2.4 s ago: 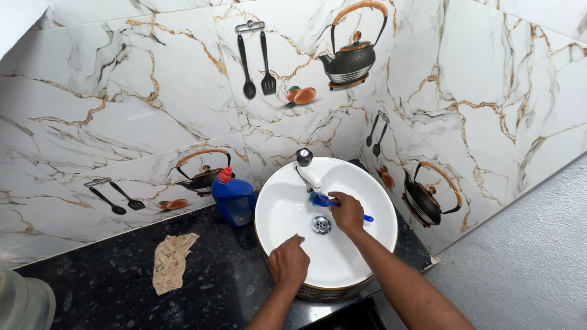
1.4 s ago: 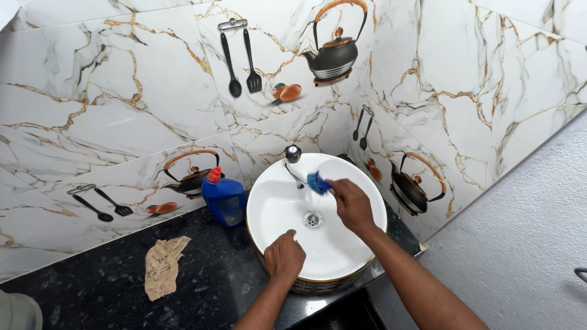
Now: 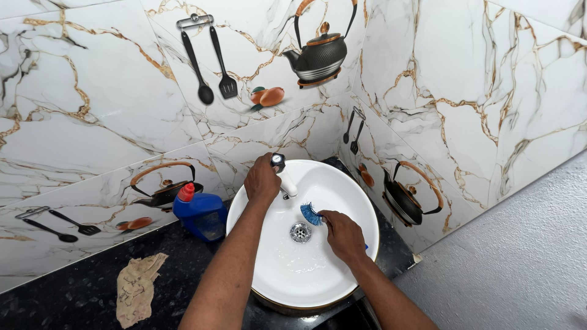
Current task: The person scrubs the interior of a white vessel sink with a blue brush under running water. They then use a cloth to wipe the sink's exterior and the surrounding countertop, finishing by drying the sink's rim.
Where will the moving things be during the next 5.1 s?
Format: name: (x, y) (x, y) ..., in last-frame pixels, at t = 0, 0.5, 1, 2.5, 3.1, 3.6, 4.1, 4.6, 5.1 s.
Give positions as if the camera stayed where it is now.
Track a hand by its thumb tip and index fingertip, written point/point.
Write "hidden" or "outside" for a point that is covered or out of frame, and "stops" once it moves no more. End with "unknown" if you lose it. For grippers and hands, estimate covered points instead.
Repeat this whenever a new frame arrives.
blue scrub brush: (319, 218) (316, 215) (313, 227) (320, 234) (317, 235) (312, 233) (339, 192) (348, 168) (337, 170)
left hand: (276, 170)/(272, 156) (291, 230)/(286, 215) (281, 261)/(278, 250) (280, 266)/(274, 256) (281, 264)/(275, 256) (281, 264)/(274, 255) (280, 263)/(272, 255) (280, 261)/(272, 254) (276, 258)/(270, 252)
right hand: (325, 220)/(321, 213) (323, 219)/(320, 209) (320, 232)/(316, 223) (313, 238)/(320, 226) (317, 239)/(316, 227) (320, 234)/(312, 229) (343, 194)/(340, 192) (348, 169)/(348, 166) (347, 179)/(341, 177)

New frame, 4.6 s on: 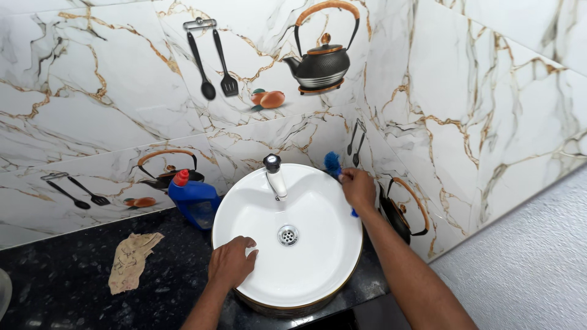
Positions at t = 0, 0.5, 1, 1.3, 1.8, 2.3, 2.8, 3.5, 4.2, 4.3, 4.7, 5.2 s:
blue cleaner bottle with red cap: (194, 200) (194, 200) (194, 200) (194, 200) (194, 200) (190, 188) (155, 191) stops
beige cloth: (131, 260) (131, 260) (131, 260) (131, 260) (131, 260) (131, 260) (131, 260) (177, 250) (232, 300) (235, 310) (223, 329) outside
left hand: (255, 253)/(250, 246) (252, 249)/(249, 243) (254, 249)/(253, 243) (251, 247)/(250, 240) (207, 216)/(205, 201) (193, 190)/(176, 171) (145, 201)/(119, 187) (174, 231)/(184, 230) (207, 275)/(218, 261) (207, 275)/(214, 264) (222, 282)/(228, 286) (200, 282)/(216, 277)
right hand: (341, 177)/(343, 174) (348, 189)/(342, 185) (351, 175)/(349, 174) (301, 209)/(298, 214) (227, 226)/(237, 220) (218, 232)/(227, 230) (218, 231)/(229, 228) (179, 258)/(193, 240) (282, 269)/(273, 270) (291, 271)/(280, 271) (251, 301)/(255, 286) (200, 301)/(211, 288)

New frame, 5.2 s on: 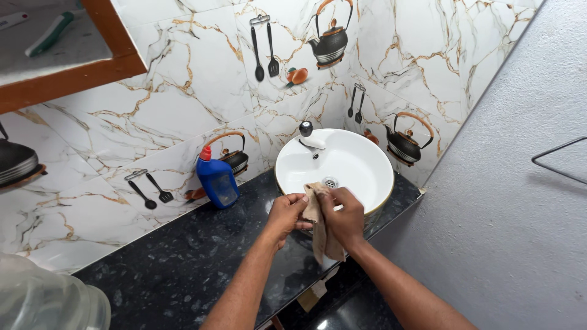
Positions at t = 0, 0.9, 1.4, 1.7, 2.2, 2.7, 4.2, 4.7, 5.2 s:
beige cloth: (319, 223) (279, 242) (285, 230) (293, 223) (290, 209) (260, 212) (269, 171) (272, 193) (280, 179)
left hand: (306, 199)/(311, 199) (270, 219)/(280, 210) (277, 220)/(276, 197) (291, 225)/(291, 224) (277, 225)/(283, 223) (265, 212)/(263, 208) (269, 172)/(277, 178) (279, 199)/(280, 203) (284, 181)/(273, 175)
right hand: (323, 196)/(323, 191) (307, 227)/(306, 215) (293, 213)/(291, 206) (291, 194)/(289, 189) (312, 171)/(315, 169) (311, 186)/(318, 190) (319, 189)/(327, 198) stops

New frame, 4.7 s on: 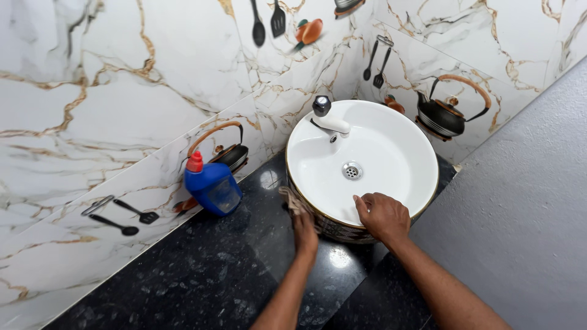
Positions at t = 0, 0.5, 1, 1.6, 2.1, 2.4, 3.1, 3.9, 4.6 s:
blue cleaner bottle with red cap: (213, 186) (213, 186) (213, 186) (213, 186) (213, 186) (213, 186) (213, 186) (213, 186) (188, 200)
beige cloth: (292, 201) (306, 191) (314, 218) (293, 176) (302, 206) (278, 160) (276, 177) (290, 223) (278, 215)
left hand: (301, 208)/(299, 206) (312, 192)/(292, 179) (318, 219)/(299, 211) (294, 176)/(280, 166) (307, 211)/(292, 199) (279, 166)/(278, 159) (285, 183)/(280, 169) (246, 226)/(218, 212) (207, 222)/(171, 221)
right hand: (356, 198)/(363, 204) (357, 197)/(364, 203) (359, 198)/(364, 204) (360, 198)/(365, 207) (358, 199)/(364, 208) (358, 197)/(364, 206) (362, 199)/(367, 206) (290, 243)/(286, 222) (278, 236)/(275, 218)

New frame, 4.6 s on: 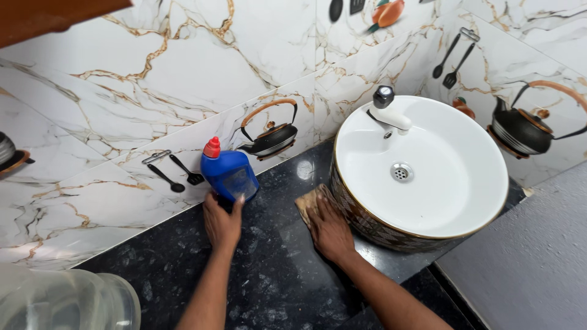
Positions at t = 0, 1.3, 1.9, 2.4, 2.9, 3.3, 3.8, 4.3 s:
blue cleaner bottle with red cap: (229, 174) (219, 182) stops
beige cloth: (313, 204) (306, 167) (308, 180) (316, 201) (314, 238) (373, 262) (321, 279) (311, 250)
left hand: (244, 198)/(212, 191) (239, 231)/(234, 221) (243, 227)/(238, 219) (259, 246)/(252, 235) (276, 268)/(269, 253) (272, 267)/(266, 252) stops
right hand: (310, 225)/(309, 207) (292, 178)/(295, 160) (296, 196)/(298, 176) (306, 216)/(308, 196) (308, 262)/(303, 237) (375, 281)/(368, 255) (321, 308)/(312, 283) (305, 278)/(298, 254)

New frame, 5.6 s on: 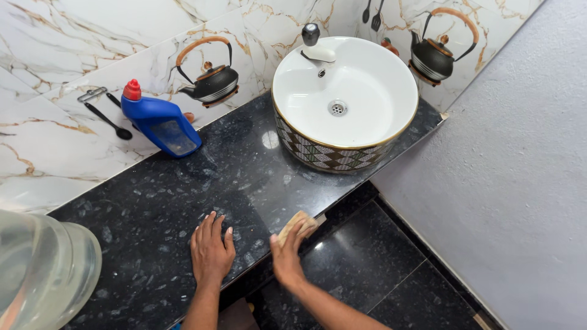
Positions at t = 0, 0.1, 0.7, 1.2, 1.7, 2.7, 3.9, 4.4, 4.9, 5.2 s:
beige cloth: (298, 228) (327, 210) (284, 220) (265, 204) (265, 204) (256, 154) (238, 176) (247, 112) (214, 137) (202, 142)
left hand: (229, 229)/(220, 216) (230, 230)/(220, 216) (226, 230)/(219, 217) (221, 229)/(215, 216) (222, 228)/(217, 216) (218, 230)/(214, 217) stops
right hand: (273, 236)/(305, 221) (304, 214)/(333, 200) (264, 244)/(266, 220) (289, 196)/(293, 176) (277, 190)/(276, 183) (251, 160)/(253, 140) (238, 193)/(235, 174) (237, 122)/(240, 106) (204, 150)/(198, 134) (193, 158)/(186, 141)

